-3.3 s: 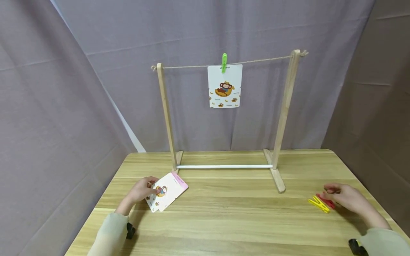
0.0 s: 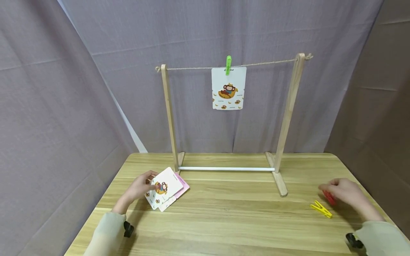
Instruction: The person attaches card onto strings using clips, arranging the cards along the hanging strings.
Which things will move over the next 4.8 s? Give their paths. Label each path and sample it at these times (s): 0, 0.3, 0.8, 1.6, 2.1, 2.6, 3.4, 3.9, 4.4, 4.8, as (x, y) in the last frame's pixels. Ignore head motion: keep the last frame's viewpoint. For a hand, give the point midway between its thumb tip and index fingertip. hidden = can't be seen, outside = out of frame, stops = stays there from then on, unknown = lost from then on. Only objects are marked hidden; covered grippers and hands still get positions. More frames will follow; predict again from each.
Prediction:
white monkey card: (163, 188) (163, 186) (164, 184) (164, 177) (162, 169) (160, 157) (157, 146) (156, 139) (153, 128) (150, 120)
red clothespin: (329, 197) (326, 192) (322, 188) stops
left hand: (166, 180) (167, 179) (167, 177) (166, 170) (165, 162) (164, 150) (160, 140) (158, 133) (154, 122) (151, 114)
right hand: (330, 188) (327, 182) stops

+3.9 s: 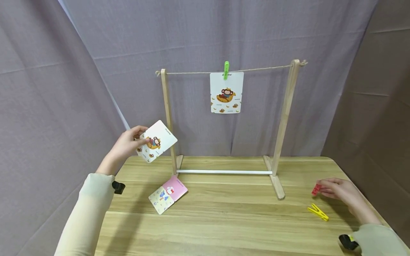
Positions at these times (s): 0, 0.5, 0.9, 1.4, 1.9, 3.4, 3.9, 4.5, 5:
white monkey card: (155, 142) (152, 131) (150, 123) (147, 114) (154, 106) (183, 98) (187, 96) stops
left hand: (158, 135) (153, 124) (151, 117) (146, 109) (152, 102) (179, 97) (184, 98) stops

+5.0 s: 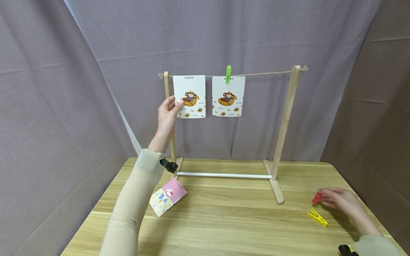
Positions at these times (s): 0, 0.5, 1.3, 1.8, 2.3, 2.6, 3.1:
red clothespin: (317, 198) (319, 193) (316, 160) (316, 137) (316, 110) (317, 94) hidden
right hand: (323, 190) (325, 185) (323, 153) (324, 129) (326, 102) (328, 86) unknown

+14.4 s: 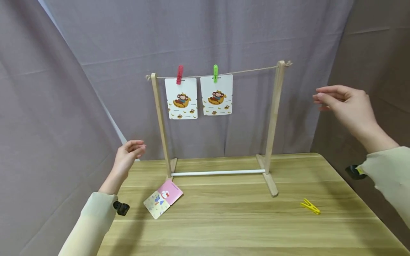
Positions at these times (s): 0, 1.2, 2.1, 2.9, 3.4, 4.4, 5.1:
left hand: (153, 144) (146, 163) (146, 179) (156, 182) (162, 183) (171, 185) (171, 186)
right hand: (321, 96) (326, 149) (331, 170) (322, 180) (321, 182) (318, 182) (314, 186)

